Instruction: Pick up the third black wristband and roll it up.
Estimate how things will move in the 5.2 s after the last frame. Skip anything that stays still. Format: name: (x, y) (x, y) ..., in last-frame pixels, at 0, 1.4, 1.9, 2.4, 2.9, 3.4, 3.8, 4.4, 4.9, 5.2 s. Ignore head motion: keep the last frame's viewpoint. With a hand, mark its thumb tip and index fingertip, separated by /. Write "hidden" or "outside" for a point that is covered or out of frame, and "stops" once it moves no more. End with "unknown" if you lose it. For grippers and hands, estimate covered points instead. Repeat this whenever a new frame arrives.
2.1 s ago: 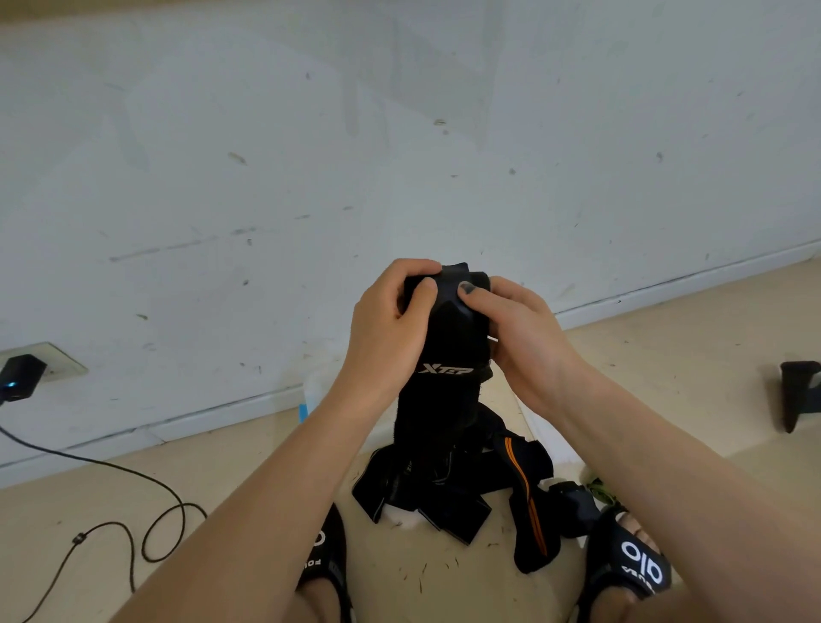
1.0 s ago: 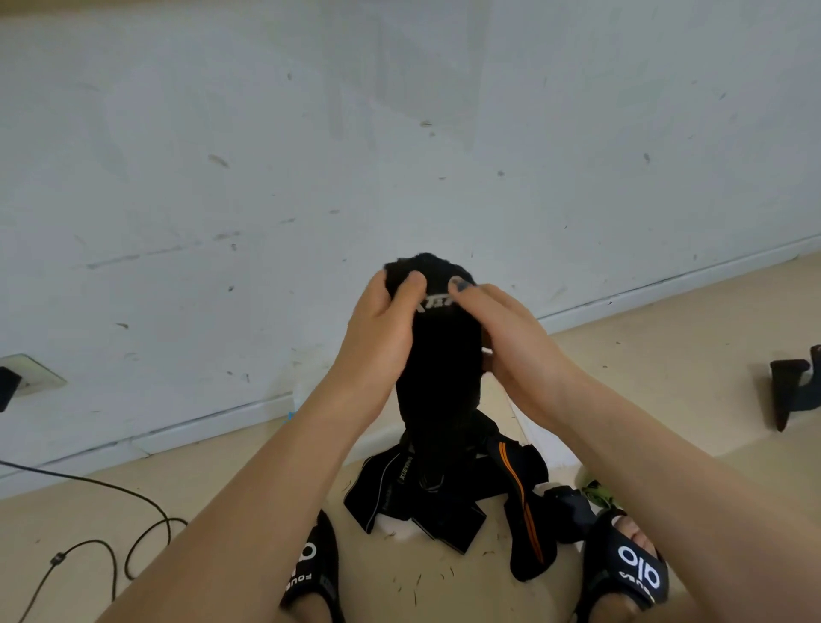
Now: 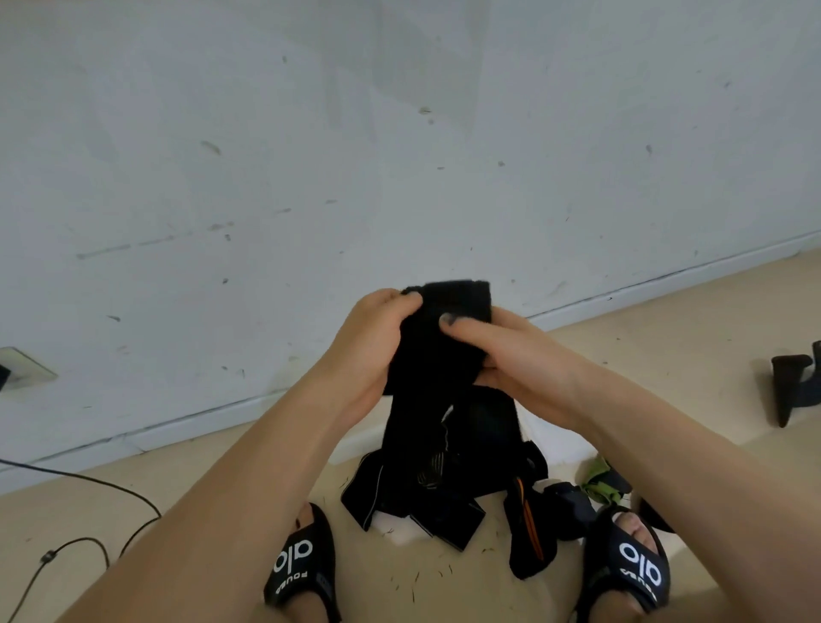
black XTEP wristband: (439, 360) (469, 354) (457, 341) (451, 338) (455, 336) (454, 353) (476, 349) (467, 349) (463, 355) (450, 356)
left hand: (411, 298)/(428, 313) (426, 352)/(456, 299) (408, 299)/(430, 300) (411, 278)/(444, 278) (404, 268)/(429, 288) (433, 285)/(442, 298) (407, 290)/(433, 286) (434, 273)/(453, 279) (442, 289)/(456, 291) (435, 290)/(447, 291)
right hand: (444, 321)/(421, 319) (477, 297)/(484, 268) (468, 308)/(459, 275) (468, 285)/(492, 306) (462, 282)/(478, 299) (464, 269)/(460, 287) (489, 261)/(487, 268) (481, 269)/(471, 273) (460, 281)/(465, 287) (450, 288)/(452, 276)

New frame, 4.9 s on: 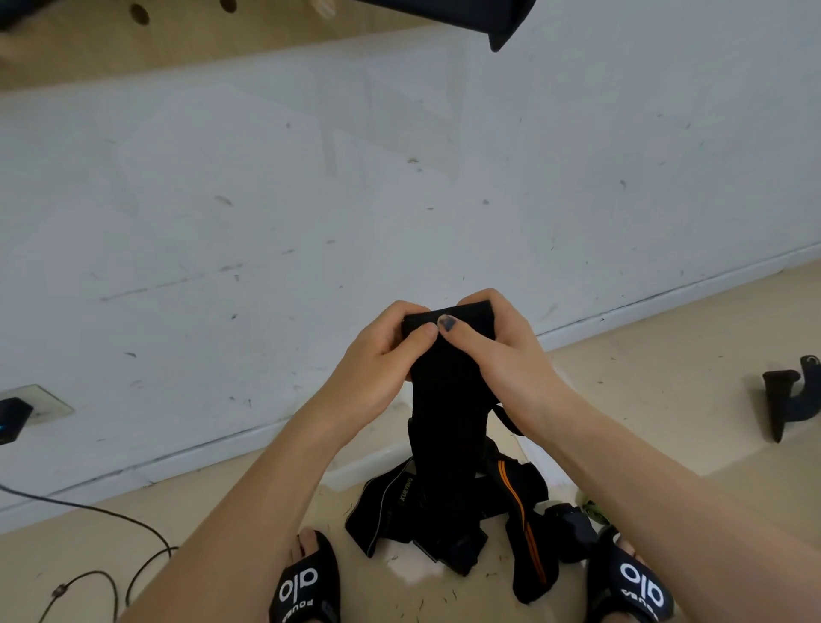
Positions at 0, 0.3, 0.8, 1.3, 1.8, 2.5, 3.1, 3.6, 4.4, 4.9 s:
black XTEP wristband: (449, 383) (437, 384) (438, 386) (450, 385) (443, 385) (443, 384) (449, 380) (444, 376) (421, 356) (428, 360)
left hand: (428, 324)/(442, 325) (422, 326)/(432, 326) (420, 329)/(431, 328) (424, 317)/(444, 311) (423, 333)/(437, 314) (426, 338)/(442, 328) (430, 325)/(437, 306) (426, 326)/(436, 303) (404, 312)/(405, 290) (419, 313)/(422, 293)
right hand: (444, 317)/(450, 321) (436, 323)/(437, 312) (437, 320)/(435, 316) (445, 327)/(445, 313) (447, 319)/(438, 321) (450, 317)/(447, 318) (453, 313)/(447, 316) (450, 318)/(445, 316) (447, 342)/(445, 324) (442, 339)/(450, 335)

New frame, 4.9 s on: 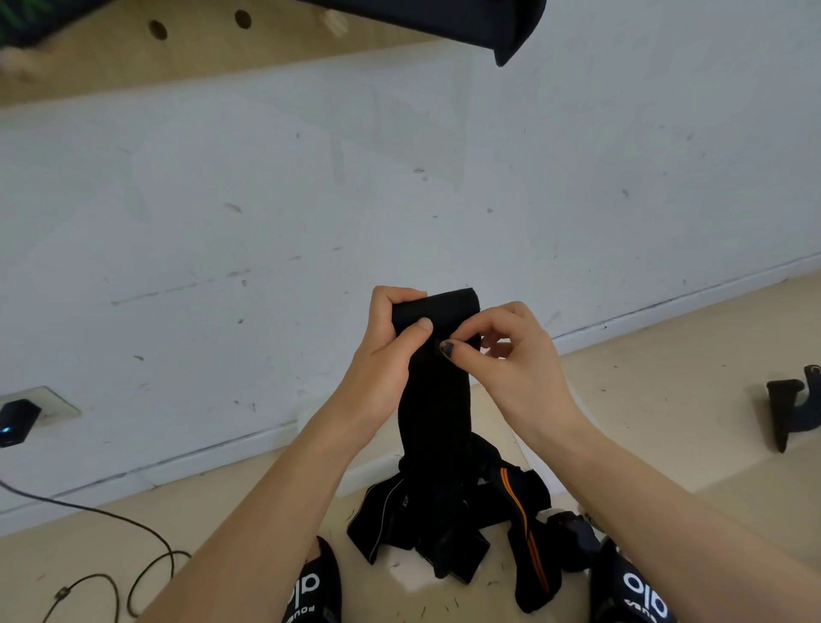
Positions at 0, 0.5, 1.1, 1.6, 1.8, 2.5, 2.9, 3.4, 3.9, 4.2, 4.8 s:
black XTEP wristband: (434, 366) (448, 380) (453, 379) (448, 386) (455, 385) (456, 381) (418, 364) (442, 385) (433, 380) (439, 375) (439, 373)
left hand: (424, 320)/(428, 300) (431, 332)/(442, 313) (433, 330)/(448, 308) (425, 344)/(437, 316) (442, 349)/(443, 319) (432, 319)/(437, 313) (403, 314)/(409, 301) (416, 342)/(428, 312) (416, 340)/(423, 314) (410, 312)/(425, 309) (420, 333)/(429, 311)
right hand: (447, 346)/(455, 341) (449, 347)/(451, 311) (461, 315)/(455, 310) (451, 315)/(445, 314) (455, 319)/(450, 318) (453, 311)/(450, 318) (497, 278)/(490, 277) (440, 314)/(435, 324) (441, 310)/(429, 316) (438, 321)/(436, 315) (446, 308)/(442, 312)

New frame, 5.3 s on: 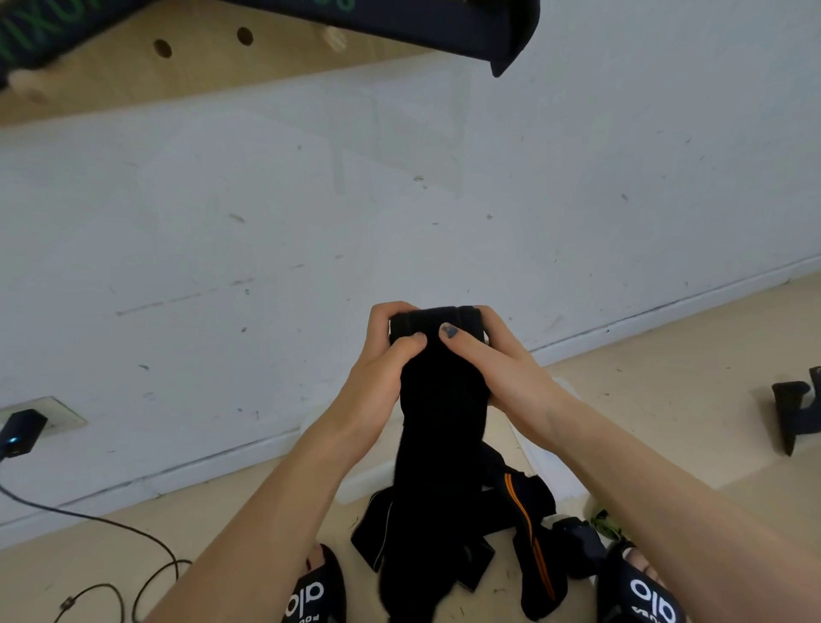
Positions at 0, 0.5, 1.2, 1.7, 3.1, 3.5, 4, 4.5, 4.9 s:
black XTEP wristband: (441, 383) (440, 380) (437, 380) (436, 375) (443, 374) (448, 370) (397, 330) (424, 358) (434, 372)
left hand: (419, 333)/(426, 312) (423, 331)/(430, 317) (423, 337)/(426, 312) (421, 342)/(424, 310) (427, 344)/(434, 319) (430, 343)/(432, 314) (392, 338)/(375, 295) (413, 372)/(411, 345) (421, 353)/(414, 369)
right hand: (445, 320)/(440, 322) (444, 323)/(439, 315) (443, 317)/(435, 324) (438, 318)/(429, 324) (440, 322)/(435, 328) (437, 328)/(440, 315) (442, 403)/(444, 370) (446, 379)/(437, 371) (471, 356)/(446, 361)

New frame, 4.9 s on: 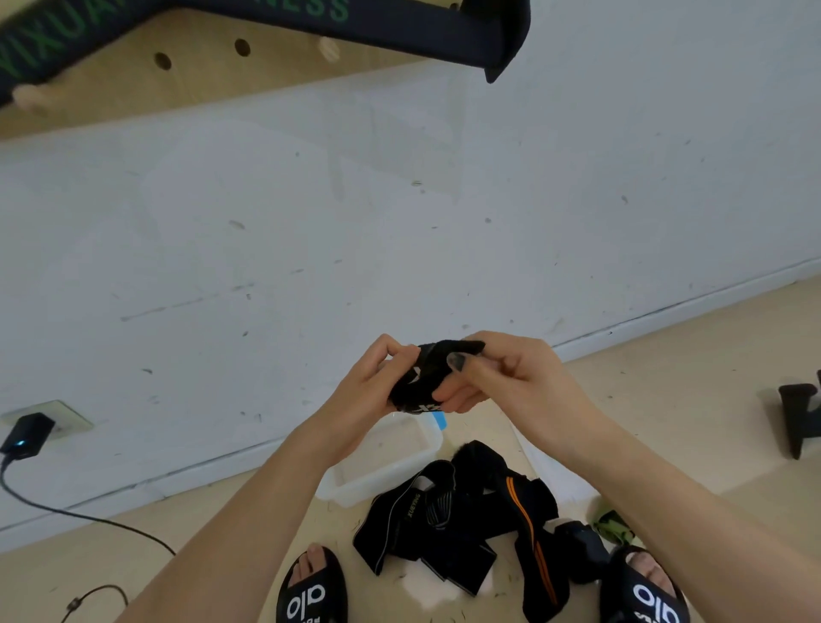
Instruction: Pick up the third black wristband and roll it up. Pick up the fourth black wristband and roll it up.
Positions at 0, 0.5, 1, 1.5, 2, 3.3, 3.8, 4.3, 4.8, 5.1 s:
black XTEP wristband: (427, 376) (463, 384) (461, 403) (487, 436) (570, 504) (654, 574) (660, 581) stops
black strap with orange stripes: (539, 550) (539, 550) (539, 550) (539, 550) (539, 550) (526, 548) (492, 591) (408, 609) (417, 613) (408, 605)
left hand: (416, 357)/(410, 374) (435, 366)/(435, 383) (442, 390)/(456, 358) (479, 423)/(495, 401) (576, 478)/(577, 469) (522, 571)/(531, 554) (484, 521)/(478, 562) (407, 590)/(389, 615) (423, 582)/(424, 566) (407, 568)/(400, 569)
right hand: (464, 360)/(440, 366) (470, 326)/(481, 356) (465, 362)/(450, 373) (490, 413)/(476, 410) (587, 428)/(551, 458) (630, 570)/(679, 602) (616, 513)/(633, 505) (467, 525)/(475, 529) (470, 592)/(433, 549) (420, 607)/(414, 548)

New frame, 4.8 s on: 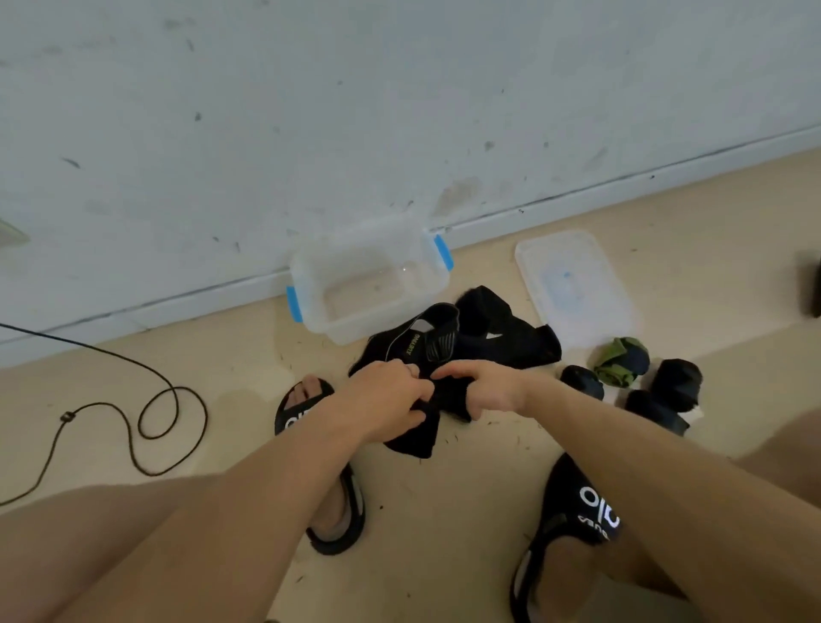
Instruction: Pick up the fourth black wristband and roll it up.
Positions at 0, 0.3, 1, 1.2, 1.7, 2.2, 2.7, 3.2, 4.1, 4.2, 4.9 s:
black strap with orange stripes: (414, 434) (406, 428) (458, 442) (453, 484) (448, 549) stops
black wrap with gray stripes: (410, 334) (410, 334) (410, 334) (410, 334) (410, 334) (412, 335) (424, 358) (371, 446) (390, 486) stops
black wristband with yellow lettering: (414, 347) (414, 347) (414, 347) (414, 347) (414, 347) (414, 347) (414, 347) (414, 347) (423, 355) (428, 355) (395, 323)
plain black wristband: (504, 334) (504, 334) (504, 334) (504, 334) (504, 334) (504, 334) (504, 334) (504, 329) (483, 327) (483, 327) (478, 347)
left hand: (428, 407)/(428, 394) (412, 393)/(405, 394) (395, 442)/(375, 446) (402, 492)/(392, 489) (383, 395)/(384, 383) (421, 375)/(413, 351) (425, 372)/(429, 342) (372, 419)/(353, 429) (423, 383)/(426, 319) (434, 381)/(434, 334) (389, 325)/(392, 329)
right hand: (475, 417)/(436, 381) (425, 427)/(418, 377) (482, 493)/(496, 481) (507, 504)/(520, 498) (487, 388)/(493, 360) (441, 345)/(449, 344) (443, 358)/(427, 362) (475, 372)/(472, 352) (432, 355)/(432, 360) (433, 347)/(431, 351) (494, 389)/(495, 363)

